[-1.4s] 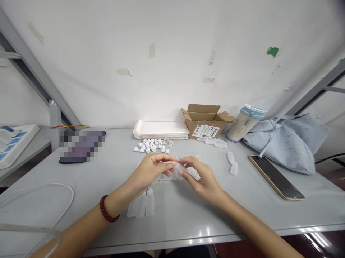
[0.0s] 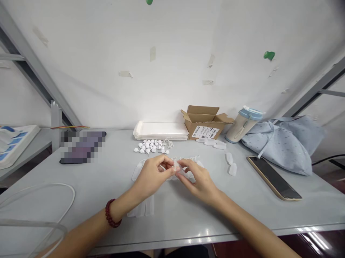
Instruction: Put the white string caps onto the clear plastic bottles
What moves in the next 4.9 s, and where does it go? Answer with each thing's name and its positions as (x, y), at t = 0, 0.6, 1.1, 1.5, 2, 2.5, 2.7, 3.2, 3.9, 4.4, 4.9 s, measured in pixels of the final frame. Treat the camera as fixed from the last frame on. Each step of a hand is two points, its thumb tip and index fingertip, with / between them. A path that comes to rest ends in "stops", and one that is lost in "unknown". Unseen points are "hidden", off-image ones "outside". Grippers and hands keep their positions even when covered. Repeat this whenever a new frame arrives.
clear plastic bottle: (179, 169) (182, 167) (183, 172) (182, 171) (181, 175) (170, 190) (163, 205) (158, 199) (159, 202) stops
white string cap: (175, 165) (179, 162) (180, 160) (182, 161) (181, 164) (171, 178) (164, 191) (160, 186) (160, 189) stops
left hand: (180, 167)/(175, 169) (176, 168)/(179, 161) (179, 175)/(185, 162) (179, 175)/(184, 161) (183, 179)/(183, 166) (169, 195)/(176, 180) (161, 213)/(169, 197) (158, 206)/(163, 192) (153, 210)/(162, 194) stops
right hand: (179, 174)/(176, 164) (182, 167)/(175, 162) (185, 163)/(176, 160) (184, 166)/(175, 159) (183, 169)/(176, 162) (175, 183)/(173, 186) (172, 204)/(172, 208) (168, 207)/(165, 203) (165, 208)/(161, 198) (167, 208)/(162, 199) (168, 210)/(161, 200)

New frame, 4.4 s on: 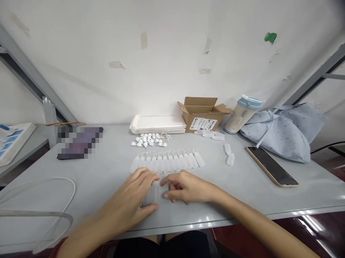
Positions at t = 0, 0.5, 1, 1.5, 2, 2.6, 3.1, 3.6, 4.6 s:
clear plastic bottle: (230, 160) (230, 160) (230, 160) (230, 160) (230, 160) (230, 160) (230, 160) (231, 159) (169, 166)
white string cap: hidden hidden hidden hidden hidden hidden (163, 126) (143, 138) (162, 157)
left hand: (151, 200)/(160, 184) (151, 201)/(159, 183) (130, 207)/(130, 178) (129, 205)/(130, 183) (127, 170)/(120, 174) (162, 135)/(163, 136) (164, 127)/(165, 131) (145, 137)/(146, 139) (160, 153)/(163, 159)
right hand: (164, 198)/(159, 189) (165, 199)/(159, 191) (165, 204)/(157, 195) (162, 206)/(156, 196) (163, 193)/(159, 189) (218, 134)/(216, 136) (218, 140)/(216, 142) (226, 146)/(230, 151) (168, 171)/(166, 163)

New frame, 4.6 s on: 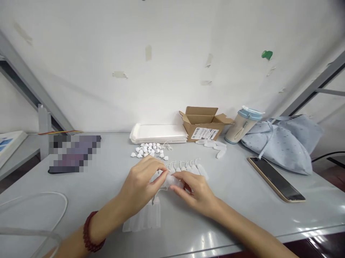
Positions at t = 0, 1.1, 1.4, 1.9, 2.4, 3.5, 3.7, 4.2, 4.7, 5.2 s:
clear plastic bottle: (174, 182) (178, 179) (178, 180) (181, 180) (182, 177) (178, 179) (178, 181) (177, 193) (166, 218) (164, 213)
white string cap: (167, 172) (174, 172) (174, 173) (174, 174) (175, 172) (175, 171) (175, 172) (177, 179) (166, 200) (166, 198)
left hand: (164, 168)/(167, 174) (172, 173)/(174, 174) (174, 175)/(175, 177) (176, 176)/(179, 180) (174, 174)/(177, 172) (177, 183)/(179, 179) (177, 185)/(178, 181) (174, 199)/(182, 191) (160, 228)/(172, 209) (160, 223)/(169, 209)
right hand: (172, 188)/(170, 178) (177, 185)/(174, 169) (176, 186)/(175, 171) (177, 185)/(175, 173) (181, 183)/(175, 166) (178, 176)/(180, 173) (176, 178)/(180, 176) (178, 186)/(180, 181) (178, 223)/(173, 222) (174, 219)/(167, 212)

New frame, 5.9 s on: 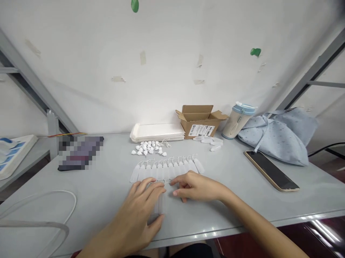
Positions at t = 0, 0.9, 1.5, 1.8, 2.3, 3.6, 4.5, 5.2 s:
clear plastic bottle: (215, 148) (215, 148) (214, 149) (213, 151) (211, 151) (175, 167) (178, 167) (179, 168)
white string cap: hidden hidden (166, 141) (162, 136) (163, 135) (171, 159) (176, 159) (175, 161)
left hand: (155, 211)/(166, 193) (162, 145)/(164, 145) (166, 139)/(168, 141) (163, 134)/(164, 137) (165, 134)/(166, 136) (166, 160)/(172, 164) (170, 164)/(178, 162) (174, 162)/(177, 163)
right hand: (173, 195)/(168, 187) (225, 149)/(215, 143) (222, 153)/(215, 147) (219, 154)/(213, 150) (216, 153)/(211, 150) (177, 174)/(172, 158) (178, 171)/(178, 160) (178, 172)/(176, 162)

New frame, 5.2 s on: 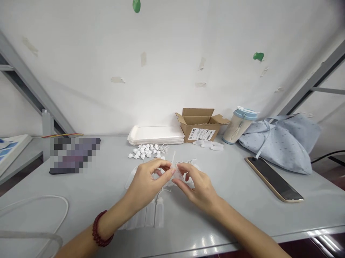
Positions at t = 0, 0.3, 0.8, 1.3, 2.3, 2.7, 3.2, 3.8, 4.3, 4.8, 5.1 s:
clear plastic bottle: (177, 176) (176, 174) (178, 171) (176, 176) (167, 214) stops
white string cap: (174, 168) (173, 167) (175, 164) (175, 166) (169, 195) (169, 195) (167, 198) stops
left hand: (173, 169)/(175, 170) (174, 168)/(178, 174) (165, 165)/(171, 159) (173, 180)/(181, 168) (162, 223)/(172, 210) (160, 223)/(173, 203) (158, 222)/(165, 198) (152, 223)/(157, 196) (157, 172)/(157, 169) (159, 154)/(165, 153) (161, 149)/(167, 145)
right hand: (176, 179)/(175, 168) (175, 182)/(175, 167) (176, 177)/(176, 167) (173, 179)/(176, 166) (174, 190)/(174, 194) (177, 197)/(177, 199) (168, 236)/(181, 214) (168, 236)/(179, 214) (198, 152)/(205, 159) (212, 150)/(208, 144) (212, 151)/(209, 144)

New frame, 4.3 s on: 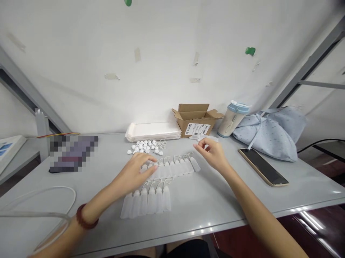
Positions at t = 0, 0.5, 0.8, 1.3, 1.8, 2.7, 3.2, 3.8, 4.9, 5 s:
clear plastic bottle: (210, 141) (210, 141) (209, 141) (209, 142) (211, 144) (203, 143) (200, 144) (172, 166) (173, 173) (173, 173)
white string cap: hidden hidden hidden hidden (155, 142) (153, 143) (153, 142) (159, 153) (170, 165) (170, 164)
left hand: (156, 165)/(156, 163) (157, 149)/(163, 148) (159, 144)/(164, 140) (158, 143)/(161, 143) (156, 141)/(158, 144) (154, 143)/(156, 144) (154, 141)/(156, 144) (157, 155)/(158, 157) (162, 170)/(173, 170) (162, 170)/(173, 170)
right hand: (194, 145)/(201, 151) (208, 143)/(204, 138) (208, 145)/(205, 138) (209, 146)/(206, 139) (218, 148)/(210, 142) (205, 146)/(199, 141) (200, 146)/(194, 141) (172, 172)/(167, 166) stops

